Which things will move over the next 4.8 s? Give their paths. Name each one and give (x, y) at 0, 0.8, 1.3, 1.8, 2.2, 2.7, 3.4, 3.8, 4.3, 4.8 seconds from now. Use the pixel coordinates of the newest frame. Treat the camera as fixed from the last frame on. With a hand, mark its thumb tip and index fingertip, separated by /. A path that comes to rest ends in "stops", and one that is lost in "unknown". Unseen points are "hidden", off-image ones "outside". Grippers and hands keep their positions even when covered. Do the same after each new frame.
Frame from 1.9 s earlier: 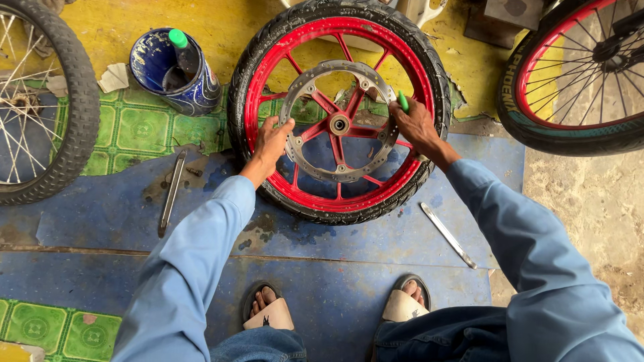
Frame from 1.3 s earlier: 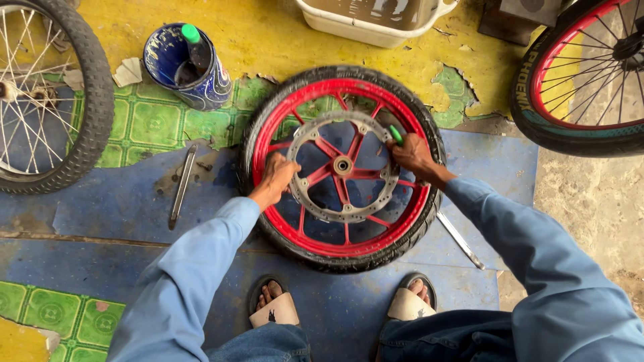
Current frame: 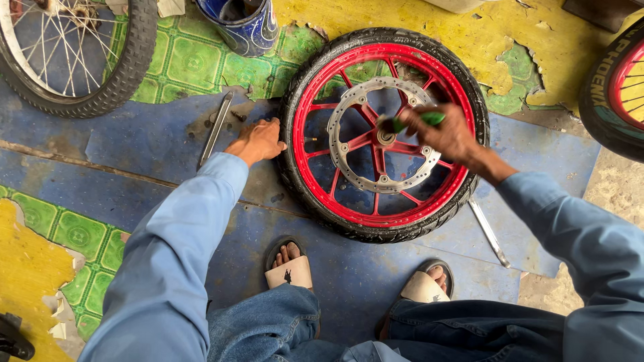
green-handled brush: (406, 123) (373, 176) (367, 184) (365, 186) (366, 183) (364, 169) (357, 191) (359, 199) (358, 211) (433, 153)
right hand: (405, 118)/(404, 120) (370, 174)/(366, 173) (367, 181)/(369, 185) (367, 183)/(368, 185) (367, 182)/(367, 181) (369, 166)/(368, 166) (361, 190)/(360, 185) (362, 197)/(362, 192) (362, 212)/(361, 207) (445, 154)/(437, 149)

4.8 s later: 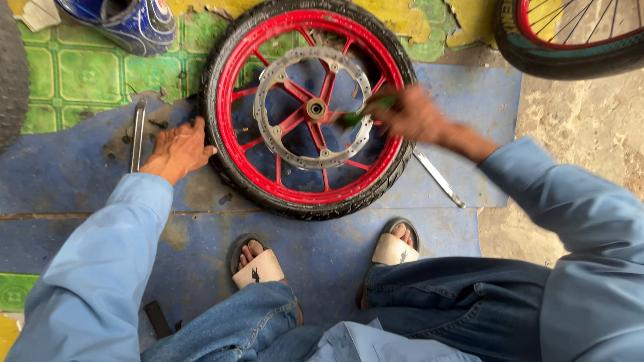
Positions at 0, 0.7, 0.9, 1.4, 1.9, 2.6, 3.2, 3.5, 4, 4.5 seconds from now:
green-handled brush: (360, 115) (456, 66) (455, 67) (453, 67) (452, 67) (451, 69) (449, 72) (447, 73) (447, 74) (439, 72)
left hand: (214, 150)/(197, 127) (216, 160)/(208, 115) stops
right hand: (371, 113)/(365, 110) (470, 50)/(466, 56) (467, 51)/(463, 57) (463, 53)/(460, 58) (462, 53)/(459, 58) (461, 54)/(457, 58) (459, 58)/(456, 61) (457, 58)/(453, 62) (457, 59)/(454, 63) (449, 58)/(445, 62)

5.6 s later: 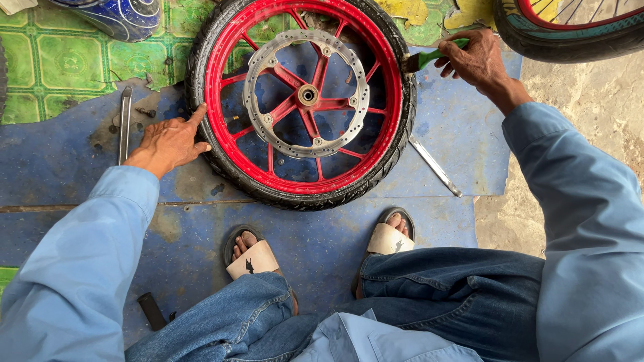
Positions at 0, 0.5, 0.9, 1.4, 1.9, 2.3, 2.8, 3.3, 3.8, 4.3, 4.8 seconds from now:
right hand: (443, 41)/(439, 46) (446, 42)/(442, 47) (446, 42)/(442, 48) (443, 43)/(439, 48) (441, 44)/(437, 50) (438, 44)/(434, 49) (432, 48)/(430, 52) stops

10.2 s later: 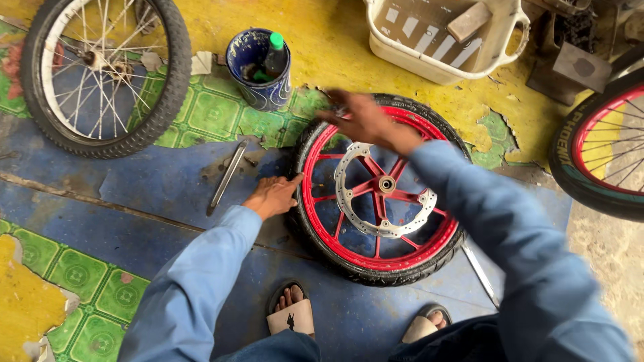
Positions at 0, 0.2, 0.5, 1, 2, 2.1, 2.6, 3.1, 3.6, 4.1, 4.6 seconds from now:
red-rimmed motorcycle wheel with brake disc: (383, 187) (383, 187) (383, 187) (381, 188) (383, 187) (383, 186) (403, 170) (451, 152) (454, 176) (388, 170) (452, 150)
left hand: (294, 203)/(301, 172) (298, 192)/(292, 164) (305, 165)/(282, 152) (302, 158)/(285, 162) (296, 148)/(297, 158) (294, 147)/(298, 155) (284, 136)/(291, 138) (301, 70)/(325, 67) (371, 69)/(372, 53) (381, 157)/(408, 63) (448, 136)/(460, 54)
right hand: (324, 119)/(330, 96) (432, 134)/(448, 119) (474, 162)/(478, 170) (465, 158)/(457, 173) (457, 159)/(455, 171) (462, 158)/(456, 171) (499, 138)/(502, 139) (534, 198)/(611, 147) (431, 218)/(489, 111) (441, 112)/(467, 59) (493, 167)/(521, 122)

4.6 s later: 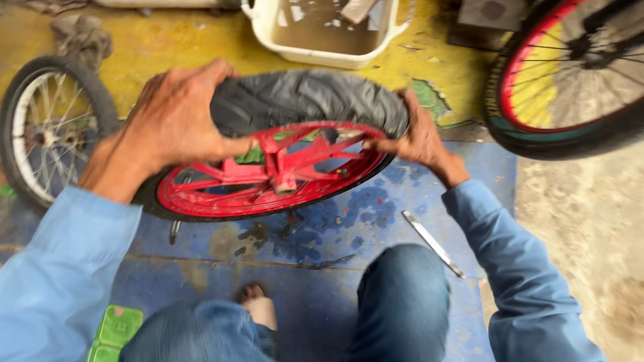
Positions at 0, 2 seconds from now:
red-rimmed motorcycle wheel with brake disc: (277, 151) outside
left hand: (251, 144)/(231, 74) outside
right hand: (370, 146)/(390, 96) outside

